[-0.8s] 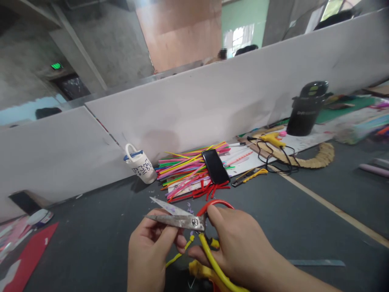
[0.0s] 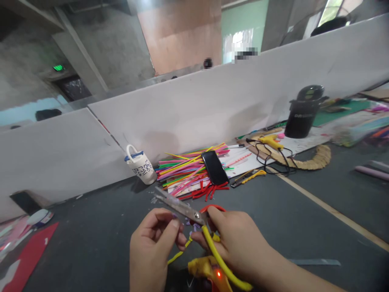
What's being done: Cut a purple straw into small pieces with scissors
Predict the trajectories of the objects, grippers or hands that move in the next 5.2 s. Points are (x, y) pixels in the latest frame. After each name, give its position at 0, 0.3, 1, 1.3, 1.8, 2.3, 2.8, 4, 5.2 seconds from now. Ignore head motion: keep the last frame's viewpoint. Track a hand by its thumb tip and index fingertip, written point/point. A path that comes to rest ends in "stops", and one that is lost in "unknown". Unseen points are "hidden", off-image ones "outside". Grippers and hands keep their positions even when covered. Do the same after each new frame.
scissors with red and yellow handles: (198, 217) (205, 206) (206, 214) (196, 227) (195, 228) (203, 238) (201, 239) (192, 241) (191, 245)
short purple straw piece: (177, 219) (185, 217) (190, 241) (189, 245) (189, 248) hidden hidden (164, 245) (166, 244)
left hand: (180, 219)/(177, 221) (188, 216)/(185, 221) (194, 240)/(190, 245) (193, 248)/(195, 250) (188, 250)/(193, 249) (192, 263)/(198, 267) (191, 262)/(196, 258) (169, 251)/(166, 250) (168, 253)/(163, 252)
right hand: (195, 233)/(209, 228) (201, 225)/(208, 228) (196, 229)/(195, 232) (192, 239)/(192, 240) (193, 243)/(191, 247) (196, 253)/(199, 255) (200, 260)/(198, 258) (186, 270)/(198, 243) (187, 270)/(199, 245)

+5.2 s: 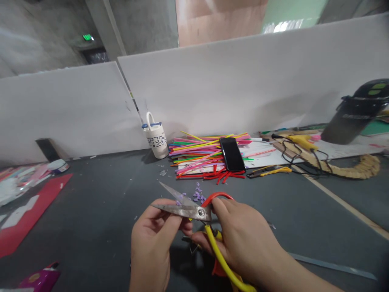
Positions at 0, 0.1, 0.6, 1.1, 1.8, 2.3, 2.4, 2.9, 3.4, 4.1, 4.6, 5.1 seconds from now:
right hand: (195, 233)/(210, 215) (194, 234)/(208, 215) (191, 236)/(207, 221) (193, 233)/(207, 218) (191, 237)/(209, 225) (192, 236)/(209, 225) (193, 232)/(210, 225) (192, 239)/(206, 219) (192, 234)/(206, 219) (193, 233)/(206, 218) (195, 236)/(207, 221) (193, 234)/(207, 222)

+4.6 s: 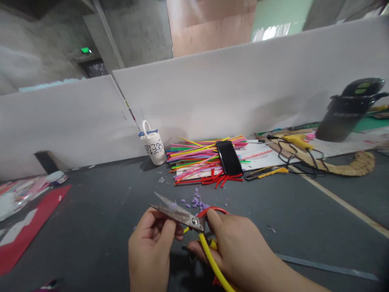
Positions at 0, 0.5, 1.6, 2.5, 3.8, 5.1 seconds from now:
scissors with red and yellow handles: (195, 221) (194, 222) (212, 205) (209, 209) (196, 215) (196, 220)
short purple straw piece: (173, 207) (172, 207) (203, 230) (203, 229) (174, 212) (173, 208)
left hand: (177, 213)/(176, 217) (177, 215)/(177, 216) (209, 234)/(209, 241) (202, 234)/(208, 243) (177, 213)/(177, 214) (175, 214)/(173, 216)
right hand: (193, 244)/(206, 229) (192, 242)/(206, 229) (208, 227)/(211, 230) (209, 231)/(211, 231) (190, 242)/(204, 220) (193, 239)/(206, 225)

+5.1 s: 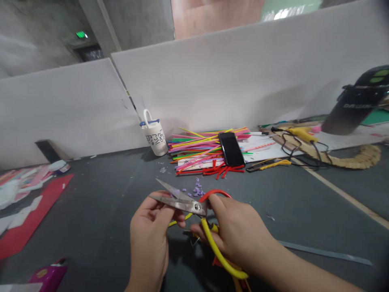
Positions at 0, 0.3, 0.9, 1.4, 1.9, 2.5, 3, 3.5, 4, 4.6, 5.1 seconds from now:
scissors with red and yellow handles: (198, 208) (198, 208) (197, 208) (197, 208) (197, 206) (196, 207) (196, 206) (218, 198) (215, 193) (212, 196) (208, 196)
short purple straw piece: (176, 195) (175, 193) (176, 193) (173, 198) (175, 192) (175, 193) (175, 192) (194, 208) (205, 215) (205, 215) (183, 198)
left hand: (177, 200)/(175, 202) (177, 198)/(175, 200) (178, 198)/(177, 200) (175, 198)/(174, 195) (177, 197)/(175, 198) (179, 201)/(178, 201) (177, 200)/(176, 201) (198, 208)/(196, 210) (207, 217)/(206, 220) (206, 221)/(210, 226) (186, 201)/(183, 203)
right hand: (195, 225)/(207, 212) (196, 223)/(207, 211) (194, 225)/(208, 215) (195, 222)/(210, 217) (193, 227)/(207, 212) (194, 225)/(208, 215) (197, 218)/(211, 213) (207, 212)/(205, 213) (212, 212)/(214, 216) (212, 215)/(215, 218) (197, 221)/(209, 207)

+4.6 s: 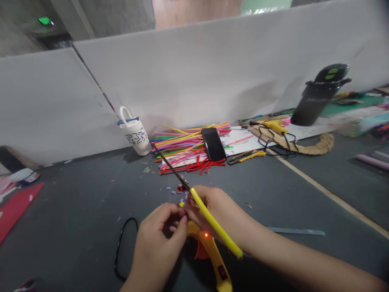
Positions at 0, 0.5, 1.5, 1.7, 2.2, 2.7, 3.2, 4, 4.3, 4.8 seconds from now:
scissors with red and yellow handles: (191, 192) (186, 193) (178, 206) (178, 207) (178, 206) (182, 198) (177, 206) (177, 206) (197, 189) (188, 193)
short purple straw piece: (185, 212) (160, 198) (151, 196) (152, 195) (151, 195) (150, 200) (149, 196) (148, 196) (170, 205) (185, 212)
left hand: (185, 218)/(189, 223) (162, 200)/(161, 203) (153, 203)/(149, 203) (154, 203)/(149, 203) (153, 203)/(150, 204) (150, 200)/(147, 201) (150, 203)/(146, 206) (151, 201)/(149, 200) (173, 204)/(172, 210) (184, 218)/(186, 227)
right hand: (191, 212)/(194, 214) (175, 220)/(188, 204) (171, 229)/(185, 206) (170, 229)/(185, 207) (170, 229)/(185, 207) (173, 219)/(191, 210) (174, 227)/(189, 208) (179, 220)/(191, 211) (182, 206)/(190, 212) (192, 215)/(194, 215)

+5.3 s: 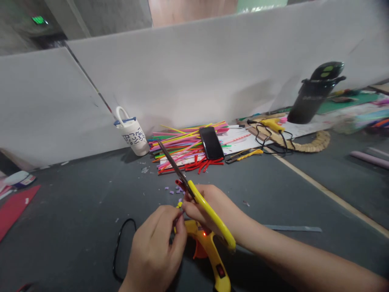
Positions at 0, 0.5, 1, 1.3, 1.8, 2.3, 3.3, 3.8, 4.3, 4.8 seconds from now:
scissors with red and yellow handles: (191, 191) (195, 185) (196, 190) (193, 190) (194, 187) (186, 195) (202, 166) (209, 168) (204, 184) (208, 199)
short purple straw piece: hidden hidden hidden hidden hidden hidden hidden (170, 191) (189, 198) (199, 220)
left hand: (178, 221)/(186, 221) (177, 214)/(181, 217) (182, 210)/(180, 213) (188, 215)/(186, 218) (182, 213)/(179, 218) (183, 217)/(185, 224) (173, 213)/(179, 217) (178, 194)/(177, 185) (190, 198)/(192, 208) (198, 212)/(199, 225)
right hand: (189, 208)/(190, 211) (185, 201)/(194, 210) (181, 208)/(184, 212) (185, 211)/(187, 213) (182, 206)/(186, 209) (186, 213)/(185, 215) (199, 181)/(199, 177) (202, 182)/(202, 180) (194, 199)/(193, 200) (201, 216)/(200, 216)

